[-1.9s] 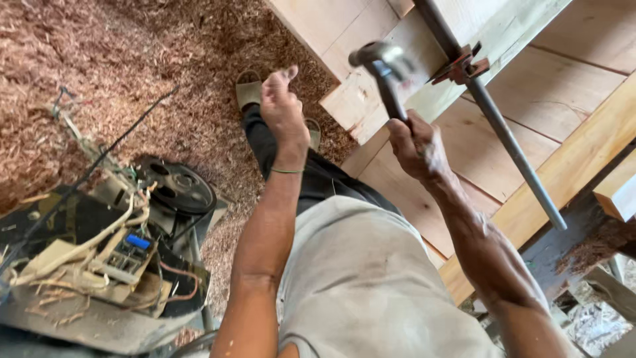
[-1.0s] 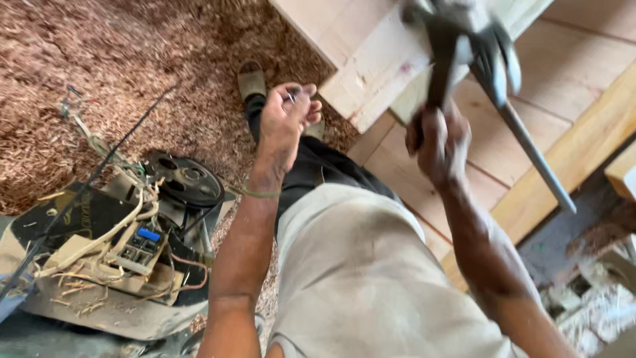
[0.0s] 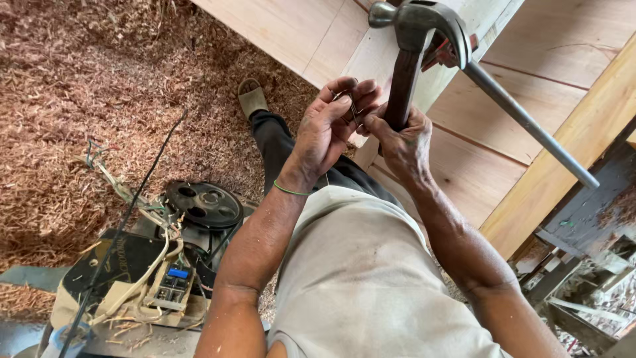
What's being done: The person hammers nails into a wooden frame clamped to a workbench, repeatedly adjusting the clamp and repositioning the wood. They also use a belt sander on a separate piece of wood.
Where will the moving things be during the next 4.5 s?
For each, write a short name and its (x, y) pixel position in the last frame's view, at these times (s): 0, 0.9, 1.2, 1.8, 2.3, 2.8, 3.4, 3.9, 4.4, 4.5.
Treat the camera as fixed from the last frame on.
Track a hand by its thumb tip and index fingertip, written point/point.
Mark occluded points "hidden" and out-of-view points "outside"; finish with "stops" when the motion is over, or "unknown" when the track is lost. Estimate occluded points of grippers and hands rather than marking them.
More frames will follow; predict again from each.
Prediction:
claw hammer: (409, 55) (408, 50) (399, 58) (426, 73) (391, 68) (403, 50) (523, 23) (435, 64) (395, 113) (400, 105)
bunch of small nails: (348, 102) hidden hidden hidden hidden hidden (308, 59) (314, 23) hidden hidden
single steel nail: (356, 119) (371, 121) (368, 104) (363, 72) (359, 49) (360, 49) hidden hidden hidden hidden
left hand: (344, 100)/(352, 82) (366, 115)/(372, 110) (366, 109)/(369, 104) (351, 46)/(355, 46) (353, 45)/(357, 40) (353, 48)/(356, 38) (315, 58)/(317, 45) (312, 23)/(316, 23) (314, 37)/(301, 48) (331, 40)/(322, 47)
right hand: (369, 119)/(372, 122) (379, 118)/(384, 120) (385, 115)/(394, 117) (427, 122)/(427, 135) (400, 109)/(414, 114) (411, 103)/(417, 113) (418, 105)/(421, 106) (428, 114)/(423, 116) (389, 149)/(388, 156) (394, 144)/(394, 154)

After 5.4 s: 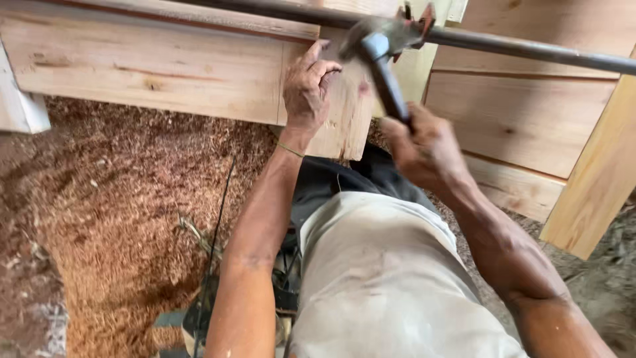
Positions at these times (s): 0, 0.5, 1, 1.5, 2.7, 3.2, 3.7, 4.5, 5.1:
claw hammer: (380, 66) (382, 40) (383, 65) (389, 112) (412, 142) (400, 138) (350, 84) (346, 92) (86, 43)
bunch of small nails: hidden (275, 92) (286, 107) hidden hidden hidden (299, 181) (264, 184) (87, 141)
left hand: (334, 67)/(335, 68) (280, 98)/(273, 82) (289, 100)/(288, 96) (314, 93)/(316, 91) (338, 91)/(338, 87) (313, 92)/(313, 84) (291, 177)/(289, 171) (268, 183)/(259, 177) (95, 143)/(87, 133)
right hand: (388, 129)/(390, 135) (392, 94)/(401, 101) (405, 123)/(414, 124) (402, 133)/(409, 132) (399, 145)/(399, 133) (386, 132)/(394, 121) (375, 101)/(388, 87) (370, 113)/(389, 107) (109, 146)/(104, 128)

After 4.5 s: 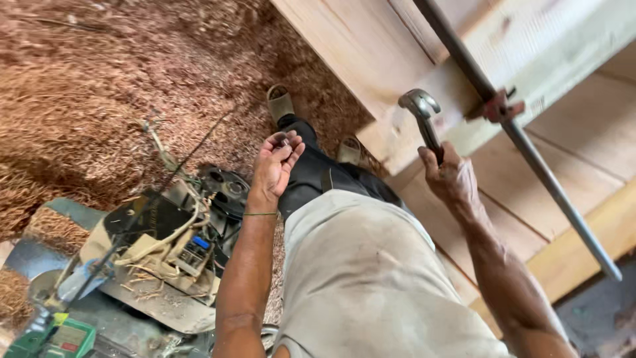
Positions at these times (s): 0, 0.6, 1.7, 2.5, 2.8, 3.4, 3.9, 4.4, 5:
claw hammer: (424, 119) outside stops
bunch of small nails: (283, 144) outside hidden hidden hidden hidden hidden hidden hidden
left hand: (287, 146)/(284, 135) outside outside outside outside outside outside outside outside
right hand: (422, 148)/(435, 155) outside outside outside outside outside outside outside outside

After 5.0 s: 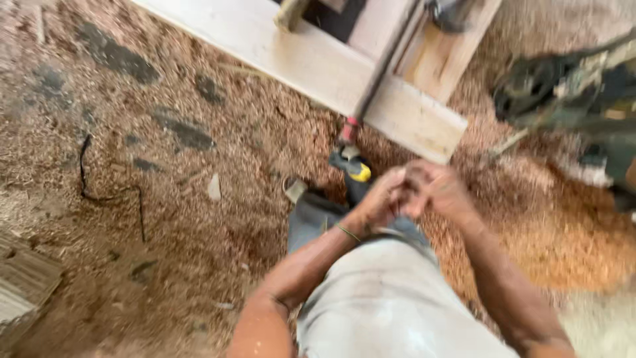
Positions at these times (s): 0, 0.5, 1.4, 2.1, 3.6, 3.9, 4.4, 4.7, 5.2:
claw hammer: (449, 12) (449, 12) outside outside outside outside outside outside outside
long pipe clamp with red jaws: (384, 62) (399, 33) outside outside outside outside outside outside outside
yellow and black screwdriver: (353, 167) (353, 167) (238, 9) outside outside outside outside outside outside
left hand: (381, 159)/(401, 162) (372, 121)/(361, 130) outside outside outside outside outside outside outside
right hand: (413, 173)/(406, 168) (421, 162)/(415, 161) outside outside outside outside outside outside outside

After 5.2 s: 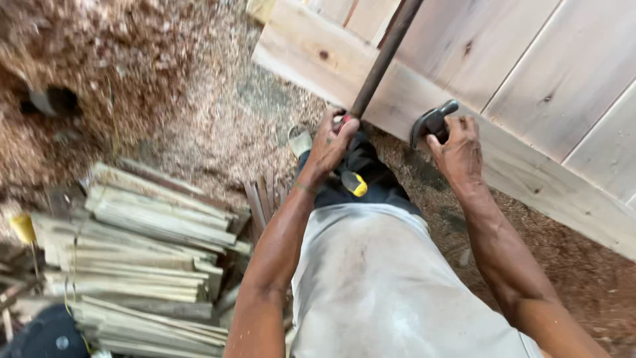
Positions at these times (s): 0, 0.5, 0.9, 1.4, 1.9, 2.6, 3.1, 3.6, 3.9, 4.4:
claw hammer: (440, 127) (442, 140) stops
long pipe clamp with red jaws: (386, 55) (373, 80) (374, 70) (369, 76) (364, 79) (373, 62) (400, 19) outside outside (409, 1)
yellow and black screwdriver: (351, 181) (347, 177) (294, 153) (319, 174) (319, 181) (317, 193) (291, 160) (297, 161) (294, 160) (303, 155)
left hand: (353, 120)/(347, 115) (347, 113)/(353, 127) (346, 119)/(345, 128) (351, 135)/(349, 138) (354, 142)/(346, 130) (351, 138)/(327, 126) (358, 135)/(335, 123) (352, 135)/(343, 121) (349, 140)/(340, 126) (366, 134)/(334, 114)
right hand: (429, 138)/(449, 119) (347, 192)/(352, 168) (301, 200)/(297, 149) (321, 191)/(314, 170) (301, 182)/(300, 163) (328, 208)/(329, 176) (410, 61)/(413, 57) outside outside (406, 40)/(414, 32)

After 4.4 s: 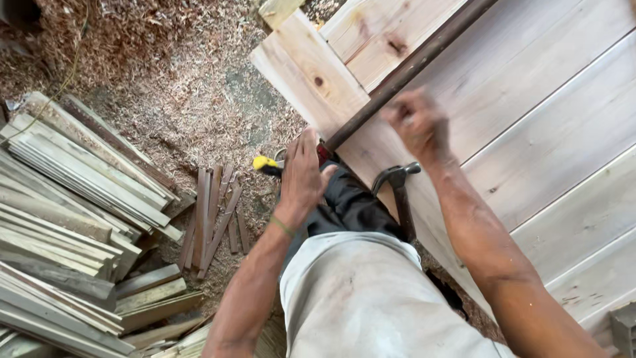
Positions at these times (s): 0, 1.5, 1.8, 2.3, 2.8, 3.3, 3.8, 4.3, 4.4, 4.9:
long pipe clamp with red jaws: (409, 68) (414, 61) (389, 83) (335, 130) (330, 135) (382, 90) (375, 100) (387, 85) (383, 93) (383, 93)
yellow and black screwdriver: (268, 167) (271, 149) (276, 153) (282, 159) (294, 178) (309, 202) (288, 176) (270, 154) (270, 153) (277, 171)
left hand: (334, 169)/(312, 139) (325, 205)/(328, 191) (230, 116)/(237, 120) (281, 129)/(289, 133) unknown
right hand: (396, 99)/(405, 95) (331, 153)/(333, 134) (329, 156)/(333, 130) (334, 145)/(340, 127) (333, 143)/(334, 124) (332, 150)/(336, 127) (328, 149)/(333, 129) (323, 164)/(330, 135) (343, 170)/(357, 146) (387, 195)/(403, 181)

